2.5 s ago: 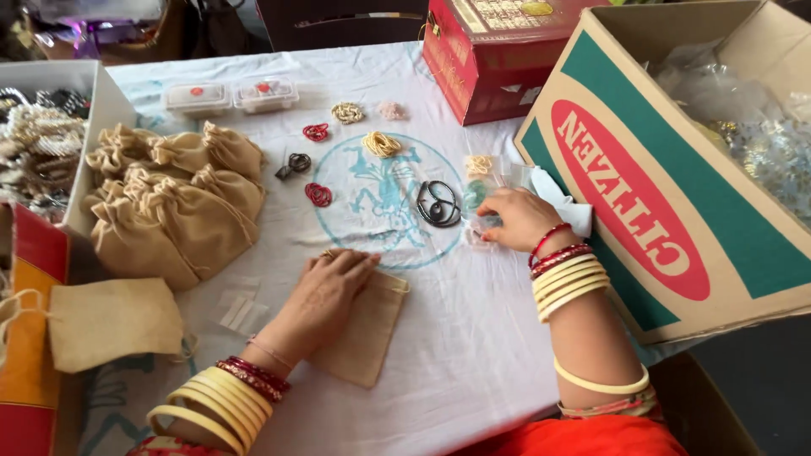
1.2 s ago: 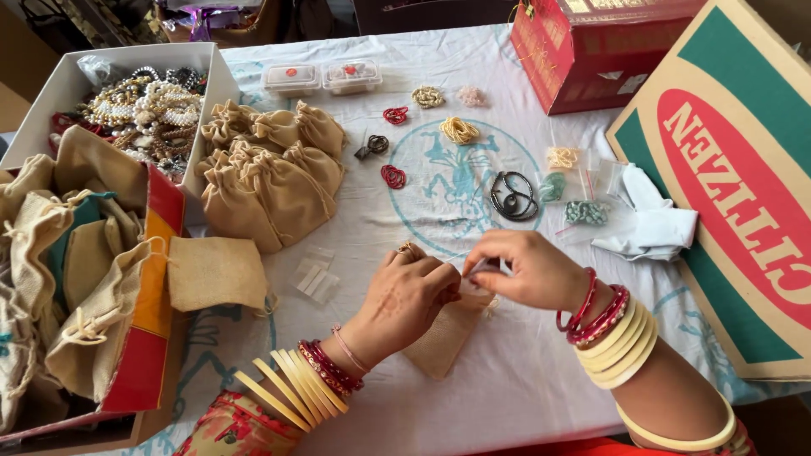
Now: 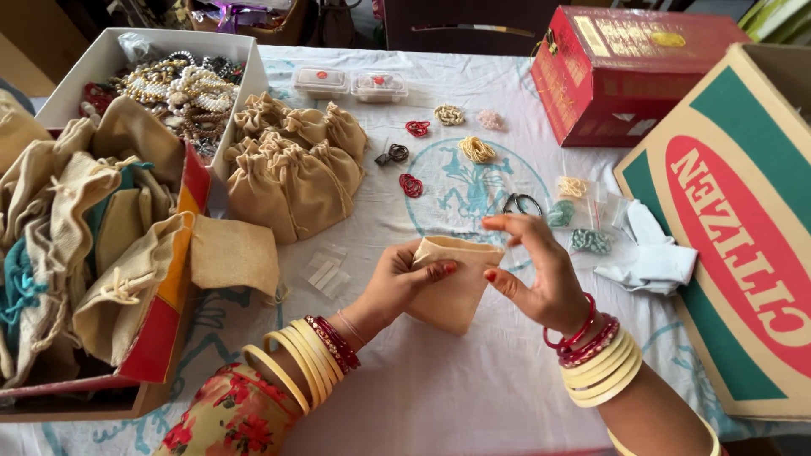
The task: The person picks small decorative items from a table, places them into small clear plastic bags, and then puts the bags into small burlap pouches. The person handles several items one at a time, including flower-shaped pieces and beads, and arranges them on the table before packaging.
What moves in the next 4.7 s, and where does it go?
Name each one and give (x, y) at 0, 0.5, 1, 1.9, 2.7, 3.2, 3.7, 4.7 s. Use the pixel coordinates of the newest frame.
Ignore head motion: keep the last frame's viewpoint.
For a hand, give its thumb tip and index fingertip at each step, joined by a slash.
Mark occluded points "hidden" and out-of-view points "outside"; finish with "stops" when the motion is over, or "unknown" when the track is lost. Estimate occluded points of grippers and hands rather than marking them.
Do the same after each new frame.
burlap drawstring pouch: (452, 284) (475, 254) (484, 246) (398, 195) (338, 196) stops
burlap drawstring pouch: (234, 256) (234, 256) (234, 256) (234, 256) (234, 256) (328, 261) (443, 268) (466, 266)
left hand: (451, 268)/(459, 255) (436, 243)/(435, 232) (406, 224)/(405, 212) (401, 210)/(388, 204) (303, 199)/(283, 169) (311, 218)/(310, 206) (434, 254)/(428, 231) (441, 271)/(449, 253)
right hand: (482, 272)/(486, 230) (512, 246)/(512, 236) (567, 212)/(568, 210) (567, 242)/(529, 235) (530, 250)/(499, 242) (555, 278)/(626, 188) (490, 271)/(484, 245) (467, 275)/(467, 248)

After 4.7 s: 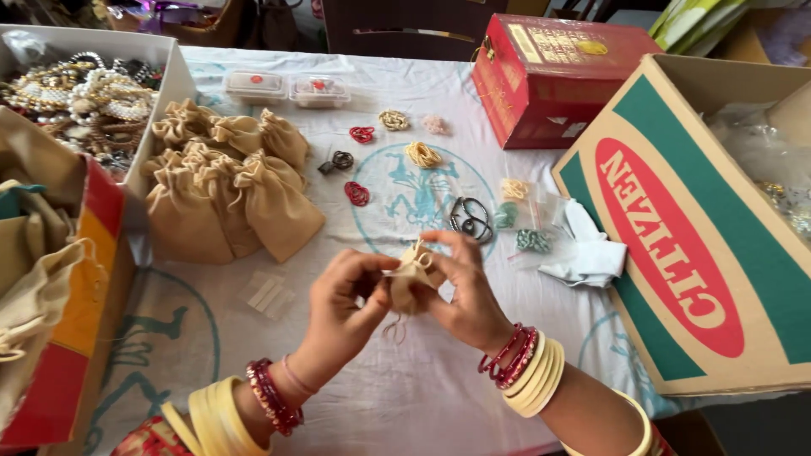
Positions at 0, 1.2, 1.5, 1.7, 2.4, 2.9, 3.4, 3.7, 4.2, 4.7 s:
burlap drawstring pouch: (412, 281) (391, 286) (391, 290) (390, 289) (383, 284) (380, 288) (358, 276) (356, 274) (350, 279) (351, 284)
small clear bag of green and white beads: (532, 241) (529, 238) (518, 248) (477, 271) (464, 301) (450, 256) (426, 290) (426, 301) (434, 288) (432, 286)
left hand: (388, 287)/(394, 267) (403, 314)/(393, 247) (403, 316)/(393, 249) (403, 316)/(393, 250) (395, 308)/(378, 242) (400, 308)/(386, 245) (386, 293)/(360, 234) (386, 293)/(360, 235) (389, 294)/(359, 235) (386, 300)/(363, 241)
right hand: (414, 288)/(413, 261) (533, 263)/(530, 223) (519, 264)/(522, 238) (487, 271)/(486, 254) (477, 310)/(453, 263) (460, 278)/(474, 264) (436, 273)/(431, 247) (448, 285)/(455, 274) (442, 266)/(447, 258) (444, 282)/(439, 269)

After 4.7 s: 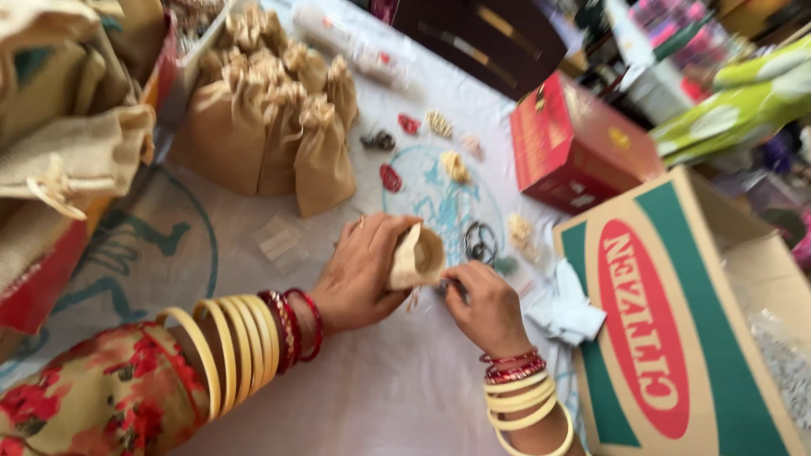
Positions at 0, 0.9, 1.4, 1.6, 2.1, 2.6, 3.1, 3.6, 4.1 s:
burlap drawstring pouch: (416, 257) (436, 295) (432, 320) (416, 316) (448, 285) (442, 304) (426, 270) (440, 272) (419, 243)
small clear bag of green and white beads: (447, 286) (474, 293) (476, 293) (477, 294) hidden hidden hidden hidden hidden
left hand: (411, 284)/(419, 220) (437, 325)/(448, 257) (443, 340)/(456, 279) (439, 319)/(457, 273) (443, 331)/(464, 270) (441, 333)/(461, 288) (424, 273)/(440, 255) (407, 225)/(419, 230) (367, 181)/(362, 188)
right hand: (453, 286)/(455, 273) (490, 294)/(476, 290) (461, 320)/(474, 290) (476, 329)/(500, 266) (449, 306)/(477, 268) (437, 326)/(451, 264) (469, 286)/(469, 266) (485, 266)/(489, 267) (506, 256)/(499, 259)

